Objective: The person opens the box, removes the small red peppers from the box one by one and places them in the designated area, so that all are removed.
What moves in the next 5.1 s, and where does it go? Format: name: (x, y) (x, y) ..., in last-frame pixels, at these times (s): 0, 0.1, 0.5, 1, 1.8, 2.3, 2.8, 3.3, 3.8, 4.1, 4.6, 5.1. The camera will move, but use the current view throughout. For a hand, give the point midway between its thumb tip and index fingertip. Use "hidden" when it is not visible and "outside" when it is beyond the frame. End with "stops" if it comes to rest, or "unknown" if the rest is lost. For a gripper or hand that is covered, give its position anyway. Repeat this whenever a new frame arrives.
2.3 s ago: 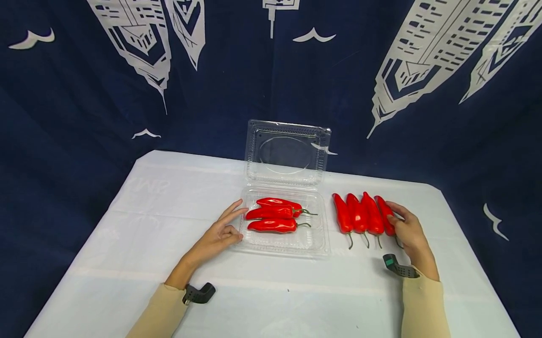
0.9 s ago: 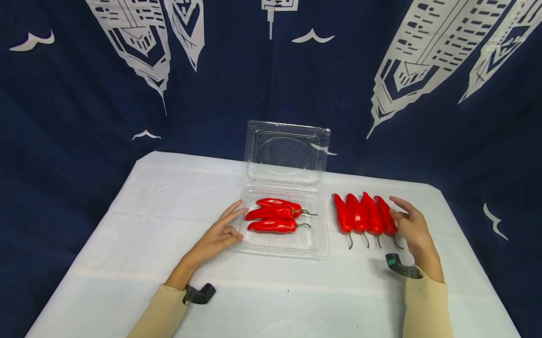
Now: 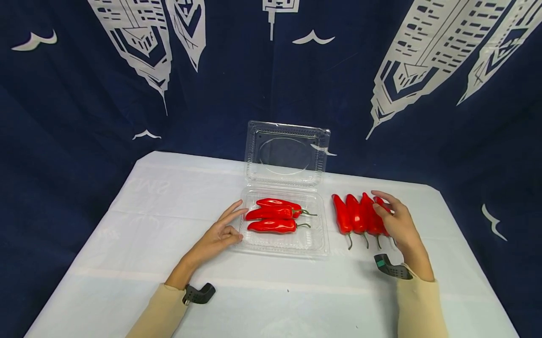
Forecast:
small red pepper: (274, 225) (274, 225) (274, 225) (274, 225) (274, 225) (274, 225) (274, 225) (274, 225) (272, 233) (271, 238) stops
right hand: (380, 198) (375, 198) (364, 198) (352, 199) (321, 203) (300, 207) (286, 208) (280, 209) (275, 211) (274, 216) (272, 221) (271, 223)

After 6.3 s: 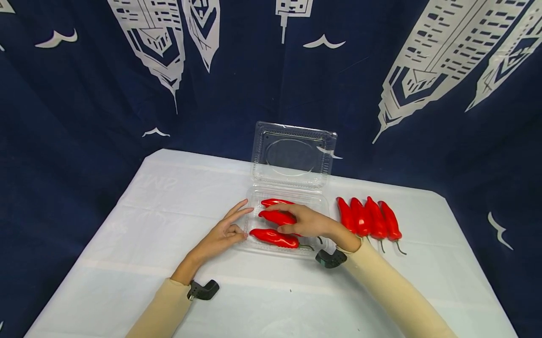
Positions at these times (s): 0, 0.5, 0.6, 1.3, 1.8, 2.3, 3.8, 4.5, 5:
small red pepper: (281, 218) (293, 218) (296, 219) (325, 222) (347, 237) (360, 253) (354, 268) stops
right hand: (277, 219) (285, 220) (287, 220) (316, 217) (340, 229) (352, 243) (350, 260) stops

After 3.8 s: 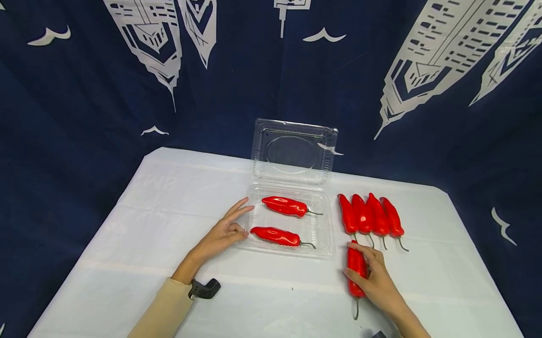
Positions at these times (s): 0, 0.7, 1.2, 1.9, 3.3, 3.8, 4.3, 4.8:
right hand: (352, 258) (351, 258) (354, 259) (353, 259) (363, 247) (347, 238) (318, 233) (295, 229)

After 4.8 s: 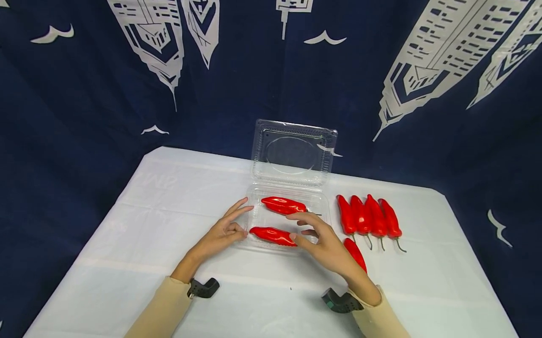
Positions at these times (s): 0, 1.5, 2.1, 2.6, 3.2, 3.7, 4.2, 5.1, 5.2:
small red pepper: (275, 236) (275, 236) (275, 235) (276, 235) (275, 234) (276, 234) (277, 232) (280, 222) (281, 221)
right hand: (294, 229) (278, 230) (277, 231) (276, 232) (278, 232) (277, 232) (278, 231) (282, 221) (283, 221)

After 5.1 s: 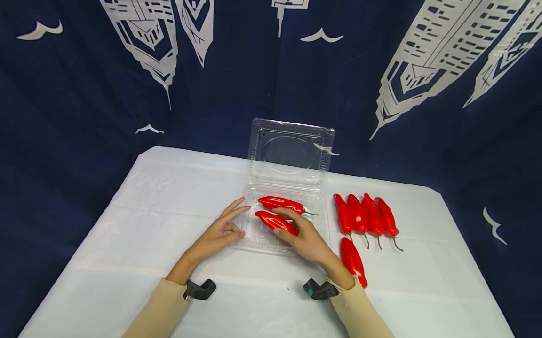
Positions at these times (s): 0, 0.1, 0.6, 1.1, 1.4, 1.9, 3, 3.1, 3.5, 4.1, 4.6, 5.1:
small red pepper: (277, 223) (278, 221) (290, 214) (307, 205) (316, 203) (333, 209) (366, 241) (369, 244) (373, 254) (373, 262) stops
right hand: (279, 221) (280, 221) (291, 209) (309, 197) (318, 196) (334, 201) (366, 228) (368, 230) (370, 237) (369, 245) (370, 247) (371, 251)

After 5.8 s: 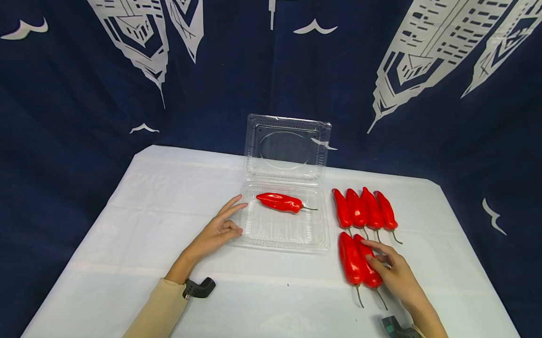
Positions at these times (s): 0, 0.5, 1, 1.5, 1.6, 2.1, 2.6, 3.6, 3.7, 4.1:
right hand: (369, 250) (370, 249) (370, 250) (377, 250) (379, 249) (386, 242) (380, 233) (350, 218) (346, 217) (330, 209)

